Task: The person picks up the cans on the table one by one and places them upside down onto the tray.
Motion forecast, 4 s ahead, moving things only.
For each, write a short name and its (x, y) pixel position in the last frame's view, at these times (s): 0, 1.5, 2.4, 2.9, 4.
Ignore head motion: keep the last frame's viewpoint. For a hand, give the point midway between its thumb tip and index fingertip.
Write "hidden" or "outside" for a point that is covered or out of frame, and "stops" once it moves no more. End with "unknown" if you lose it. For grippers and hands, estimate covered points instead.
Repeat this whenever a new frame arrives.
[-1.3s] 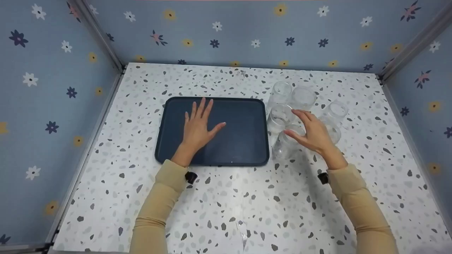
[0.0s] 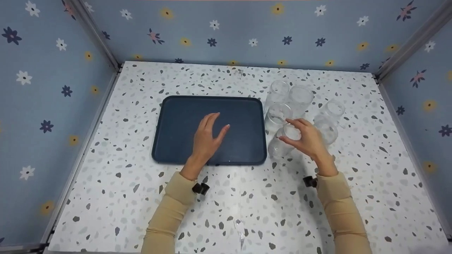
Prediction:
tall clear rounded jar: (284, 141) (256, 134) (248, 135) (247, 135) (230, 127)
left hand: (219, 117) (226, 123) (229, 126) (229, 130) (216, 119)
right hand: (278, 126) (267, 121) (260, 121) (259, 122) (261, 112)

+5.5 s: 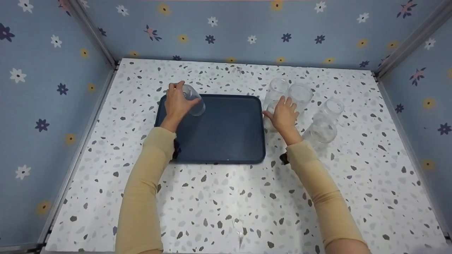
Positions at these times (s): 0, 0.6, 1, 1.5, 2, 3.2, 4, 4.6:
tall clear rounded jar: (191, 101) (179, 99) (174, 99) (172, 98) stops
short wide clear jar: (276, 116) (276, 116) (276, 116) (276, 116) (276, 116) (271, 114) (262, 110) (257, 113)
left hand: (187, 87) (176, 83) (172, 83) (170, 83) (169, 81) (173, 63) (200, 64) (204, 74)

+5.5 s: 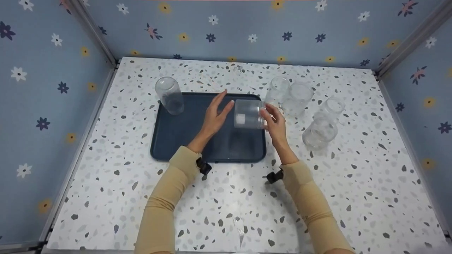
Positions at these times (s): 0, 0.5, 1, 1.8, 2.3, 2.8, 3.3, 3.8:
short wide clear jar: (251, 114) (249, 115) (246, 116) (239, 116) (231, 116) (224, 114) (220, 110) (214, 106)
left hand: (224, 95) (233, 104) (232, 109) (228, 108) (222, 106) (219, 103) (219, 98) (215, 94)
right hand: (259, 104) (257, 105) (255, 106) (252, 101) (251, 99) (254, 91) (256, 84) (262, 79)

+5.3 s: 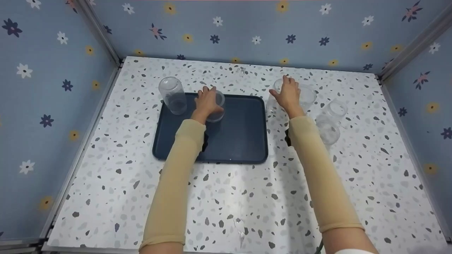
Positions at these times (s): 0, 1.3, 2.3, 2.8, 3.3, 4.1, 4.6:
tall slim clear can: (278, 95) (277, 92) (270, 98) (267, 100) (261, 104) (259, 109) (259, 107)
left hand: (215, 95) (219, 89) (234, 89) (239, 93) (239, 95) (243, 102) (242, 99)
right hand: (272, 80) (278, 79) (279, 85) (280, 89) (277, 95) (275, 103) (277, 101)

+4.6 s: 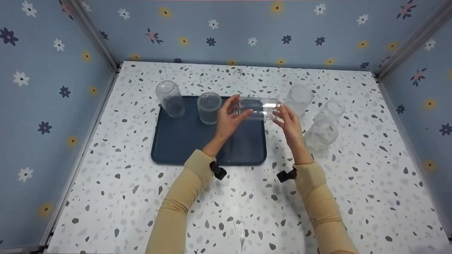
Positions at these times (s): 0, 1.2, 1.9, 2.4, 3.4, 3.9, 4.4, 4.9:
tall slim clear can: (256, 109) (251, 106) stops
short wide clear jar: (321, 136) (321, 136) (321, 136) (319, 135) (319, 136) (319, 136) (313, 136) (303, 134)
left hand: (239, 101) (246, 94) (248, 92) (248, 93) (252, 92) (253, 92) (250, 91) (244, 95)
right hand: (274, 102) (294, 108) (303, 110) (309, 116) (311, 121) (311, 120) (308, 120) (302, 119)

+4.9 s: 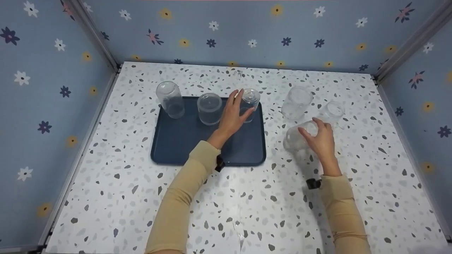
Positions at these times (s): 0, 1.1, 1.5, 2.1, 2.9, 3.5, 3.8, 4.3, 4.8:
short wide clear jar: (302, 135) (275, 137) (268, 142) (263, 144) (256, 145) (241, 144) (232, 144) (217, 142) (205, 142)
left hand: (244, 96) (244, 116) (246, 125) (250, 134) (247, 137) (235, 136) (226, 135) (212, 133) (201, 133)
right hand: (301, 120) (279, 122) (273, 126) (268, 128) (263, 129) (270, 126) (276, 121) (286, 107) (292, 98)

